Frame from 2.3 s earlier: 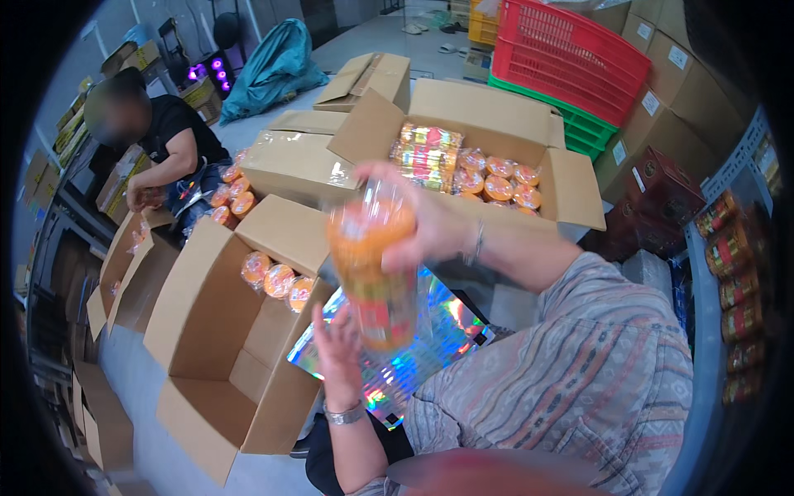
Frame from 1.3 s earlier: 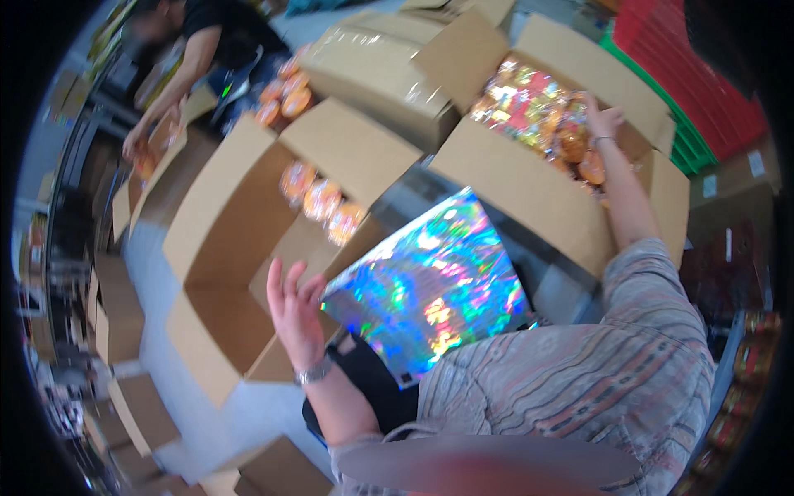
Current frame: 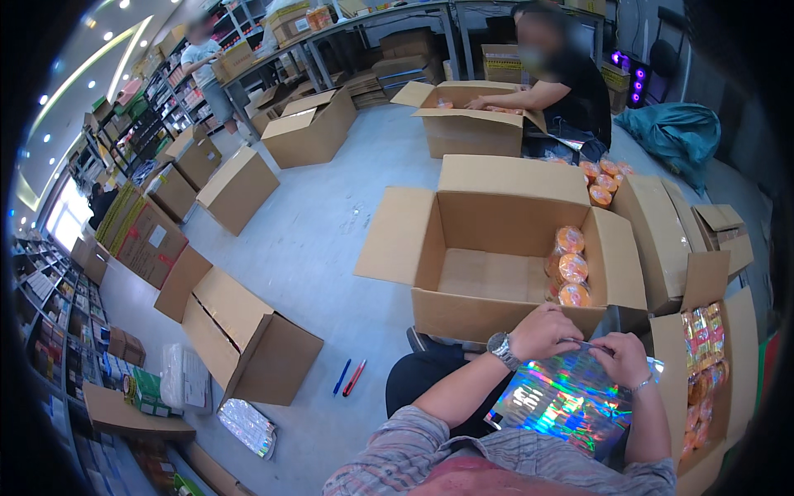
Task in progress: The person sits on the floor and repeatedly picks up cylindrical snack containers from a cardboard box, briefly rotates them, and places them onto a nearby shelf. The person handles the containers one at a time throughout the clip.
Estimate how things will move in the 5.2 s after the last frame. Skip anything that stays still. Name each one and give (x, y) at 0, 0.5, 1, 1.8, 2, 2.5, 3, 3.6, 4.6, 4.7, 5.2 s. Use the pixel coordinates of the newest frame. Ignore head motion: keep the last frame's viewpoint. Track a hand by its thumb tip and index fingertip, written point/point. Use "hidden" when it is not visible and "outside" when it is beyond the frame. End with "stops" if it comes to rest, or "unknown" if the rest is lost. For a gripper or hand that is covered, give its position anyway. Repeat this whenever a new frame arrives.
wrapped snack jar with orange lid: (572, 296) (572, 296) (572, 296) (572, 296) (572, 296) (572, 296) (572, 296) (572, 296) (572, 281) (571, 280) (575, 275)
small holographic sticker: hidden hidden hidden hidden hidden (605, 313) (591, 274) (577, 240) hidden hidden hidden
left hand: (575, 349)/(577, 341) (582, 346)/(588, 340) (581, 346)/(587, 341) (579, 345)/(591, 287) (578, 348)/(588, 284) (543, 305)/(513, 231) (377, 262)/(409, 225) (435, 247)/(455, 236) (439, 253)/(444, 239) (439, 253)/(442, 239) (468, 252)/(436, 230)
right hand: (592, 356)/(595, 348) (596, 350)/(599, 343) (596, 348)/(600, 340) (591, 335)/(594, 329) (591, 333)/(595, 328) (608, 321)/(608, 319) (590, 321)/(614, 277) (575, 304)/(583, 243) (572, 303)/(573, 269) (570, 301)/(570, 275) (581, 296)/(587, 232)

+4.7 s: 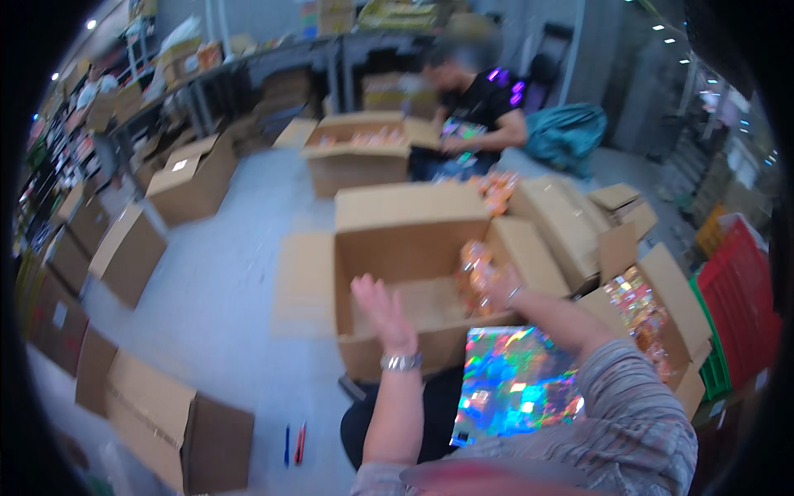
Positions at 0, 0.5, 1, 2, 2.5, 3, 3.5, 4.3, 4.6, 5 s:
wrapped snack jar with orange lid: (486, 290) (496, 284) (471, 279) (394, 311) (395, 327) (404, 330) (406, 325) (400, 319) (440, 298) (459, 316)
small holographic sticker: hidden hidden hidden (488, 279) (470, 280) (454, 327) (435, 323) hidden hidden hidden
left hand: (358, 295)/(354, 280) (392, 288)/(348, 271) (486, 326)/(448, 273) (344, 309)/(386, 262) (325, 333)/(367, 265) (358, 303)/(378, 269) (378, 296)/(380, 265) (348, 310)/(371, 271) (460, 331)/(439, 272) (495, 359)/(488, 328)
right hand: (490, 309)/(482, 286) (506, 301)/(497, 242) (477, 313)/(494, 190) (434, 360)/(474, 289) (451, 364)/(476, 286) (462, 339)/(460, 320) (435, 329)/(440, 328) (478, 318)/(452, 307) (518, 306)/(445, 312) (527, 293)/(494, 286)

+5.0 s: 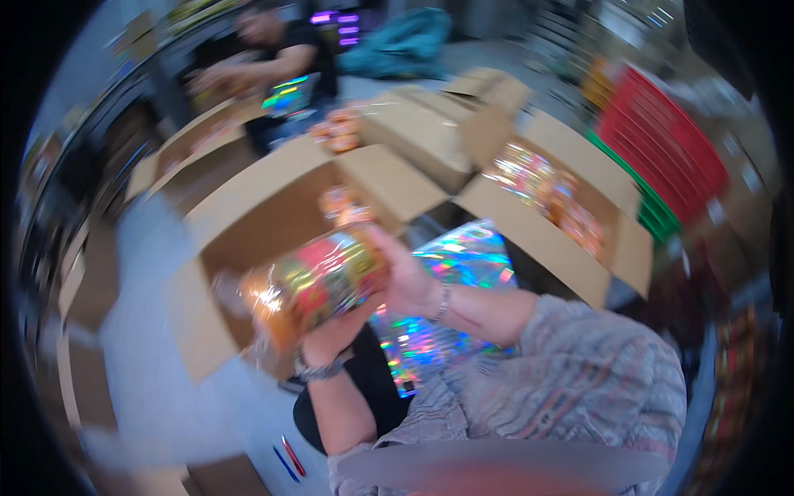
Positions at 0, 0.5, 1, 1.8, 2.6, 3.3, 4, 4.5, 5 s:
wrapped snack jar with orange lid: (316, 283) (564, 147) (593, 200) (592, 214) stops
left hand: (383, 303)/(364, 274) (357, 287)/(323, 249) (322, 282)/(301, 254) (358, 278)/(341, 256) (409, 275)/(407, 263) stops
right hand: (373, 227)/(339, 235) (608, 145)/(602, 140) (618, 197)/(625, 210) (530, 193)/(530, 176) (424, 273)/(418, 259) (419, 273)/(415, 264) (418, 270)/(416, 265) stops

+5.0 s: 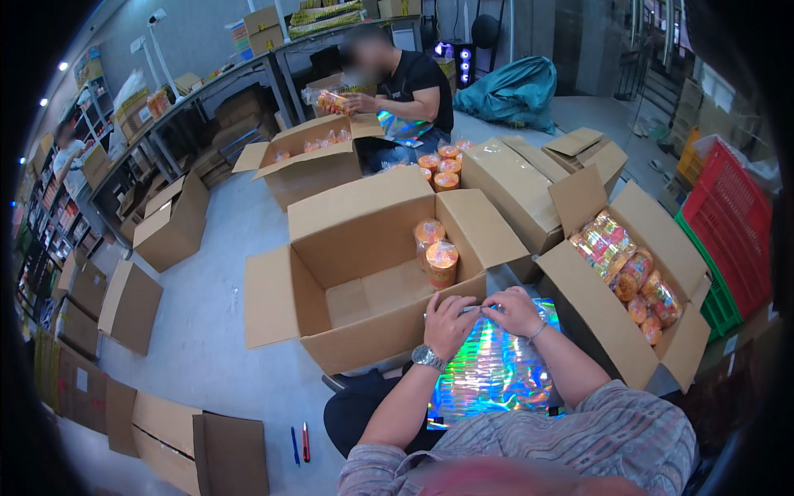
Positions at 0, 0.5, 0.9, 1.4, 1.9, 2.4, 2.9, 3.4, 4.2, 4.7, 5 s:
wrapped snack jar with orange lid: (442, 264) (442, 264) (442, 264) (442, 264) (442, 264) (442, 264) (442, 264) (439, 267) (436, 269) (390, 271) (356, 281)
small holographic sticker: hidden hidden hidden hidden hidden (484, 309) (464, 298) (416, 216) (403, 203) (384, 184) (424, 236)
left hand: (476, 317)/(478, 311) (472, 321)/(468, 311) (464, 325)/(464, 318) (477, 318)/(480, 310) (481, 318)/(486, 312) (485, 321)/(487, 313) (458, 307)/(454, 286) (376, 281)/(332, 261) (381, 278)/(334, 260) (421, 294)/(375, 257) (367, 309)/(359, 269)
right hand: (485, 312)/(487, 309) (488, 317)/(490, 313) (483, 321)/(485, 317) (488, 321)/(488, 312) (493, 317)/(491, 308) (496, 320)/(493, 305) (469, 302)/(469, 294) (443, 264)/(420, 215) (441, 280)/(425, 225) (388, 312)/(385, 184) (401, 311)/(431, 236)

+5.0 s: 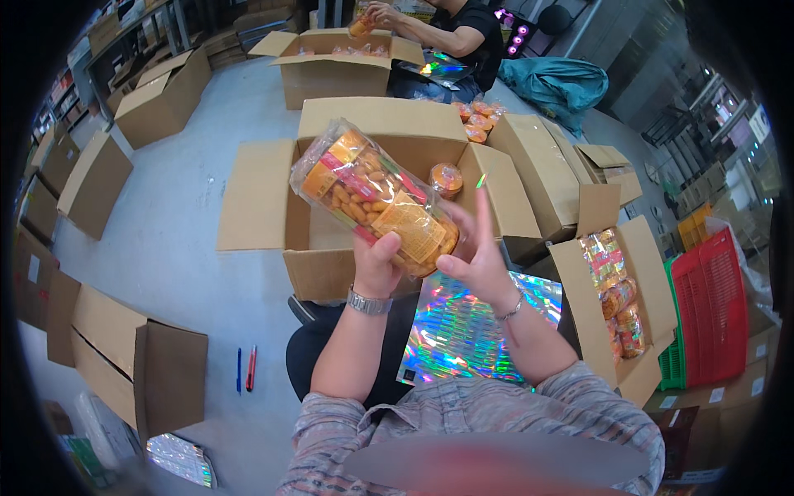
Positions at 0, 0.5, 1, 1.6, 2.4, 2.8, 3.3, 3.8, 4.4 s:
wrapped snack jar with orange lid: (378, 202) (379, 229) (368, 265) (369, 263) (412, 219) (539, 273) (635, 332) (621, 324) (626, 335)
small holographic sticker: (481, 181) (484, 240) (419, 264) (408, 276) hidden hidden hidden hidden hidden
left hand: (395, 240)/(386, 190) (318, 224)/(355, 179) (305, 261)/(361, 171) (307, 264)/(362, 171) (436, 288)/(428, 235) (454, 293)/(451, 237) (437, 252)/(425, 201) (432, 254)/(421, 208) (505, 322)/(516, 300)
right hand: (436, 254)/(478, 184) (413, 293)/(447, 234) (427, 282)/(429, 280) (411, 278)/(416, 279) (507, 243)/(434, 241) (606, 275)/(581, 260) (660, 342)/(649, 348) (617, 340)/(634, 327) (589, 358)/(519, 333)

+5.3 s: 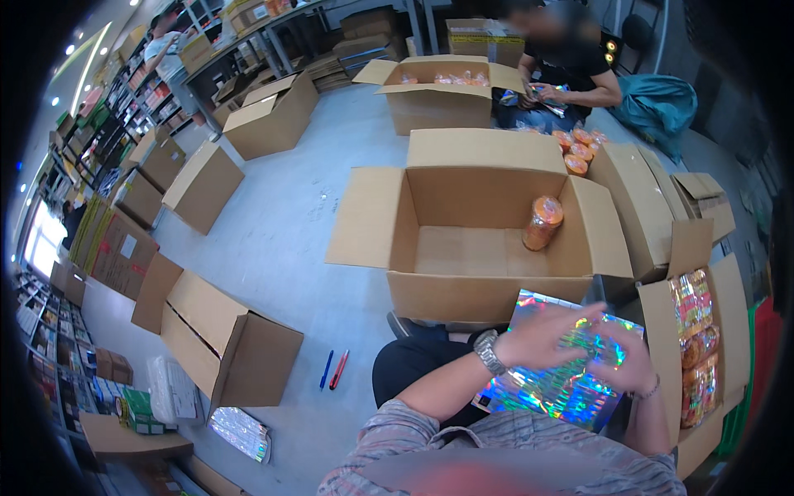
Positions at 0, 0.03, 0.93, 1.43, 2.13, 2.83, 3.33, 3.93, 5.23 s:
wrapped snack jar with orange lid: (543, 222) (543, 222) (543, 222) (543, 222) (543, 222) (543, 222) (537, 228) (540, 233) (453, 230)
holographic sticker sheet: (561, 362) (561, 362) (555, 383) (554, 378) (557, 369) (554, 355) stops
small holographic sticker: hidden hidden hidden hidden (580, 314) (583, 243) (518, 207) (514, 207) (541, 212)
left hand: (581, 354)/(601, 307) (578, 344)/(595, 298) (562, 337)/(563, 330) (569, 340)/(575, 328) (570, 327)/(572, 321) (558, 301)/(544, 237) (478, 240)/(421, 198) (483, 239)/(429, 197) (449, 254)/(466, 221)
right hand: (588, 373)/(591, 332) (594, 361)/(602, 322) (602, 355)/(607, 337) (586, 347)/(586, 334) (584, 333)/(590, 318) (585, 270)/(588, 246) (549, 236)/(522, 203) (554, 240)/(519, 206) (496, 277)/(542, 222)

